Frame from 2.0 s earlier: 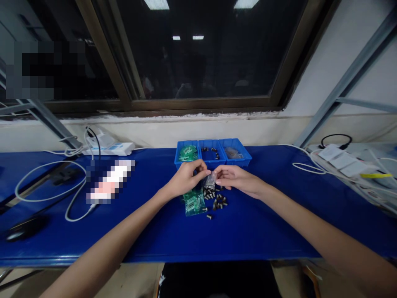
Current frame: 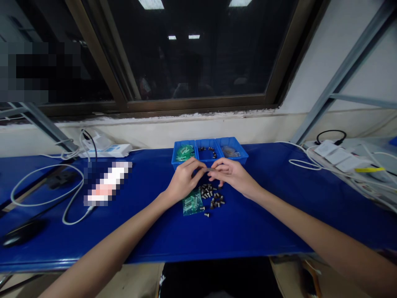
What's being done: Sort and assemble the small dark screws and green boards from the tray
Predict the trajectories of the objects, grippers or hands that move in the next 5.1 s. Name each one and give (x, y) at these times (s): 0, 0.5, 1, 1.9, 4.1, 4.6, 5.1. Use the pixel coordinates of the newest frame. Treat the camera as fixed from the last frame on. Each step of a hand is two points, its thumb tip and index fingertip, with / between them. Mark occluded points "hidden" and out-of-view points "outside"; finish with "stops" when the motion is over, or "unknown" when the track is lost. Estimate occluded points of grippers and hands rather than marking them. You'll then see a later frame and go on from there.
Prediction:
small clear plastic bag of parts: (209, 170) (211, 167) (211, 168) (211, 165) (230, 151) stops
left hand: (206, 169)/(207, 170) (209, 172)/(208, 172) (210, 173)/(209, 170) (203, 170)/(207, 162) (203, 170)/(208, 166) stops
right hand: (211, 174)/(213, 170) (213, 170)/(217, 176) (213, 171)/(214, 175) (217, 166)/(215, 167) unknown

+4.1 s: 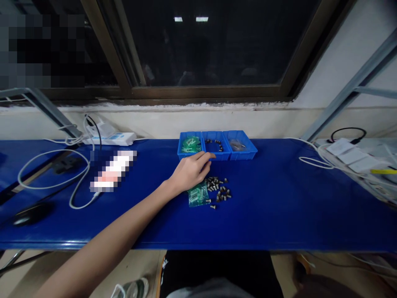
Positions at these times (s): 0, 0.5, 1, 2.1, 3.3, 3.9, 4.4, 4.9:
left hand: (209, 162)/(215, 158) (209, 162)/(215, 159) (208, 162)/(213, 158) (202, 170)/(202, 169) (216, 167)/(219, 159) (216, 167)/(219, 159) (217, 171)/(217, 158) (215, 166)/(217, 163)

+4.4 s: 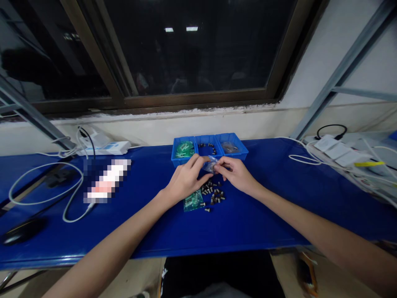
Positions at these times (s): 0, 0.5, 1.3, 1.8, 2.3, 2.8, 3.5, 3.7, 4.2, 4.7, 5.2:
small clear plastic bag of parts: (209, 164) (210, 165) (210, 166) (229, 146) stops
left hand: (211, 175)/(209, 162) (208, 170)/(210, 166) (206, 168)/(210, 161) (198, 165)/(204, 161) (200, 167)/(206, 164) (202, 169)/(207, 167) (204, 171)/(209, 169) (212, 179)/(211, 174) (213, 177)/(210, 176) (210, 175)/(211, 174) (210, 175)/(210, 173)
right hand: (214, 167)/(218, 172) (213, 170)/(212, 169) (217, 167)/(211, 165) (235, 143)/(232, 144) (220, 164)/(218, 165) (217, 183)/(212, 180) (219, 178)/(217, 176) (217, 172)/(216, 167) (213, 172)/(214, 165) (214, 174)/(215, 167) (213, 175)/(213, 169)

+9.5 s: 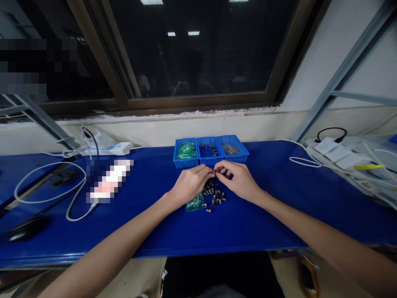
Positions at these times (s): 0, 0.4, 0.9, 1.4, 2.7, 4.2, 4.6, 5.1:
right hand: (218, 173)/(214, 173) (215, 174)/(216, 175) (216, 172)/(216, 172) (214, 176)/(214, 174) (223, 158)/(220, 155) (216, 173)/(215, 176) (215, 173)/(215, 178) (216, 173)/(211, 176)

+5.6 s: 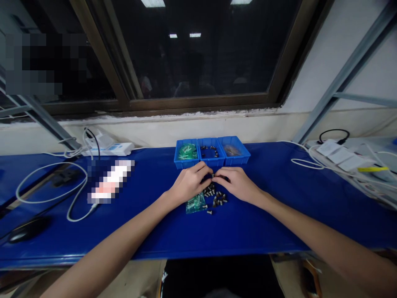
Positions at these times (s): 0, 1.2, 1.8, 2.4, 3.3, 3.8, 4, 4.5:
small bag of green boards: hidden hidden hidden hidden (192, 190) (193, 188) (194, 185) (208, 167)
left hand: (211, 179)/(212, 175) (212, 175)/(212, 174) (215, 181)/(211, 179) (213, 175)/(210, 176) (200, 180)/(199, 171) (194, 177)/(199, 172) (195, 174)/(202, 167) (204, 165)/(209, 157)
right hand: (214, 178)/(215, 183) (215, 177)/(215, 180) (215, 175)/(218, 179) (216, 177)/(217, 176) (210, 178)/(209, 179) (210, 179)/(208, 183) (211, 178)/(208, 181) (210, 170)/(213, 170)

